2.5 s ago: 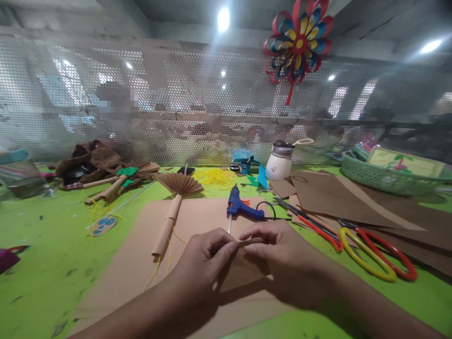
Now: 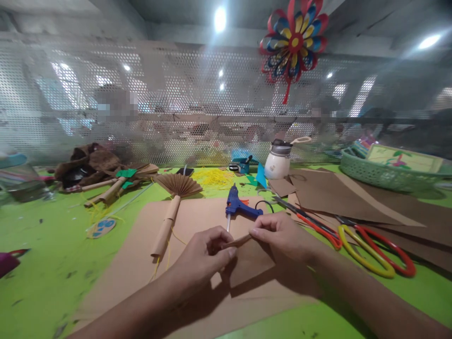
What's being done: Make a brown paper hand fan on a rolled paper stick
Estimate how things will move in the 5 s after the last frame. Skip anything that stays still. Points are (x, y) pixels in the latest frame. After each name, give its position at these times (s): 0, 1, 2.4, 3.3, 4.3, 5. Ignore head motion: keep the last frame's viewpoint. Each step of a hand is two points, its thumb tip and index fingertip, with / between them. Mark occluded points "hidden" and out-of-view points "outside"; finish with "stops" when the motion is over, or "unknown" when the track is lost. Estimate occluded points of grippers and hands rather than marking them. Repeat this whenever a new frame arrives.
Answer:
small pleated brown paper: (249, 259) (242, 276) (240, 265) (242, 260) (242, 268) (245, 264)
left hand: (239, 251)/(236, 252) (238, 248)/(235, 268) (245, 247)/(250, 258) (237, 247)/(238, 242) (242, 245)/(243, 261) (241, 250)/(241, 264)
right hand: (250, 234)/(258, 244) (242, 255)/(243, 268) (252, 252)/(255, 263) (247, 245)/(241, 246) (249, 249)/(242, 246) (247, 253)/(249, 256)

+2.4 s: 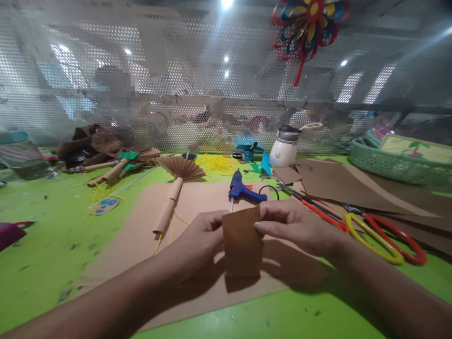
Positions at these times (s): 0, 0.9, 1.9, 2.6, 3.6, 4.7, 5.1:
left hand: (248, 225)/(252, 237) (239, 226)/(240, 222) (245, 223)/(245, 240) (243, 229)/(242, 243) (240, 236)/(254, 248) (239, 230)/(242, 249) (238, 227)/(242, 244)
right hand: (255, 230)/(258, 240) (249, 225)/(243, 226) (251, 228)/(244, 224) (249, 231)/(251, 236) (249, 225)/(247, 232) (247, 231)/(247, 237) (248, 223)/(255, 230)

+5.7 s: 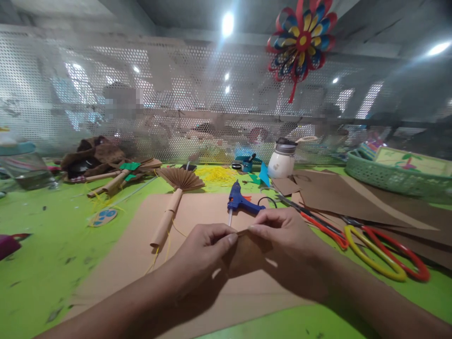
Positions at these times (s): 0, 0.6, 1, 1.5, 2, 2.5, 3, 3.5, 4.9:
small pleated brown paper: (246, 250) (246, 245) (248, 238) (247, 240) (247, 262) (246, 253) (249, 270) (257, 279) (242, 258)
right hand: (248, 230)/(255, 238) (251, 223)/(257, 234) (253, 220)/(258, 230) (250, 230)/(251, 237) (248, 243)/(251, 253) (256, 232)/(245, 229) (259, 266)/(252, 262) (250, 255)/(255, 269) (252, 241)/(240, 242)

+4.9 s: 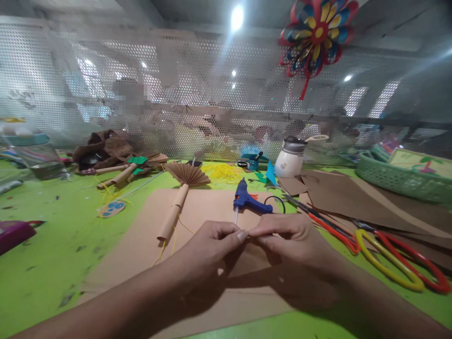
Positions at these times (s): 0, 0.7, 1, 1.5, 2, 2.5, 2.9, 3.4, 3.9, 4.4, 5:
small pleated brown paper: (250, 256) (257, 248) (257, 251) (254, 246) (246, 253) (242, 256) (243, 255) (248, 253) (252, 244) (250, 251) (255, 247)
left hand: (251, 234)/(244, 259) (251, 250)/(253, 265) (255, 240)/(258, 262) (255, 255)/(259, 248) (253, 247)/(252, 248) (247, 251)/(248, 246) (247, 250)/(250, 246) (251, 238)/(246, 251) (249, 242)/(250, 258) (248, 246)/(254, 263) (247, 243)/(248, 267)
right hand: (260, 239)/(248, 240) (260, 240)/(261, 246) (262, 238)/(259, 246) (261, 236)/(260, 245) (254, 246)/(243, 241) (253, 267)/(253, 256) (257, 251)/(241, 240) (254, 240)/(249, 241) (261, 234)/(257, 244) (253, 243)/(248, 249) (261, 235)/(257, 244)

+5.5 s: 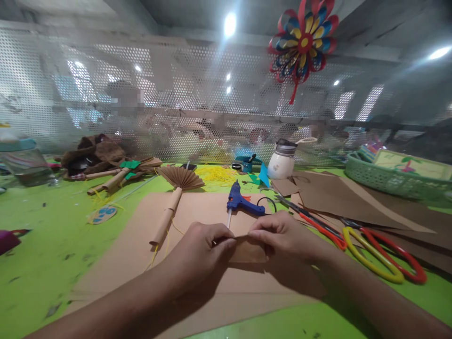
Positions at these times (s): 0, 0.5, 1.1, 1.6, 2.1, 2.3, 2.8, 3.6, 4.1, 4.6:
small pleated brown paper: (247, 250) (244, 245) (243, 248) (250, 282) (248, 264) (243, 267) (240, 249) (240, 251) (242, 245) (241, 245)
left hand: (234, 244)/(236, 259) (231, 236)/(233, 244) (235, 238)/(234, 241) (240, 262)/(245, 263) (237, 230)/(238, 239) (237, 256)/(241, 263) (231, 248)/(239, 243) (240, 231)/(232, 259) (237, 239)/(235, 253) (230, 260)/(237, 261)
right hand: (251, 237)/(254, 252) (253, 232)/(259, 245) (255, 235)/(250, 242) (256, 270)/(247, 268) (250, 249)/(250, 259) (247, 252)/(245, 261) (253, 241)/(240, 242) (248, 238)/(237, 243) (249, 246)/(234, 236) (244, 240)/(246, 245)

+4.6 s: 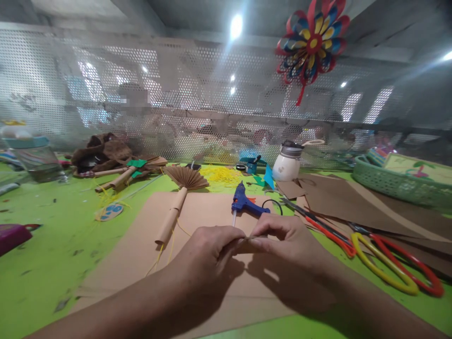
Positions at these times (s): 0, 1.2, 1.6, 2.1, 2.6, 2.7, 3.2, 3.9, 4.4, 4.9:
small pleated brown paper: (247, 247) (254, 240) (254, 239) (255, 233) (262, 252) (254, 252) (250, 270) (247, 247) (247, 251) (248, 247)
left hand: (236, 261)/(243, 262) (236, 248)/(235, 261) (241, 236)/(238, 251) (242, 227)/(234, 241) (260, 262)/(260, 283) (260, 261)/(262, 279) (245, 258)/(250, 266) (245, 238)/(242, 237) (249, 240)/(257, 257) (249, 243)/(251, 254)
right hand: (250, 242)/(252, 247) (261, 231)/(266, 237) (264, 229)/(268, 234) (268, 217)/(272, 227) (267, 261)/(263, 266) (262, 248)/(258, 258) (253, 256)/(255, 270) (259, 242)/(250, 244) (254, 249)/(243, 252) (254, 253)/(242, 243)

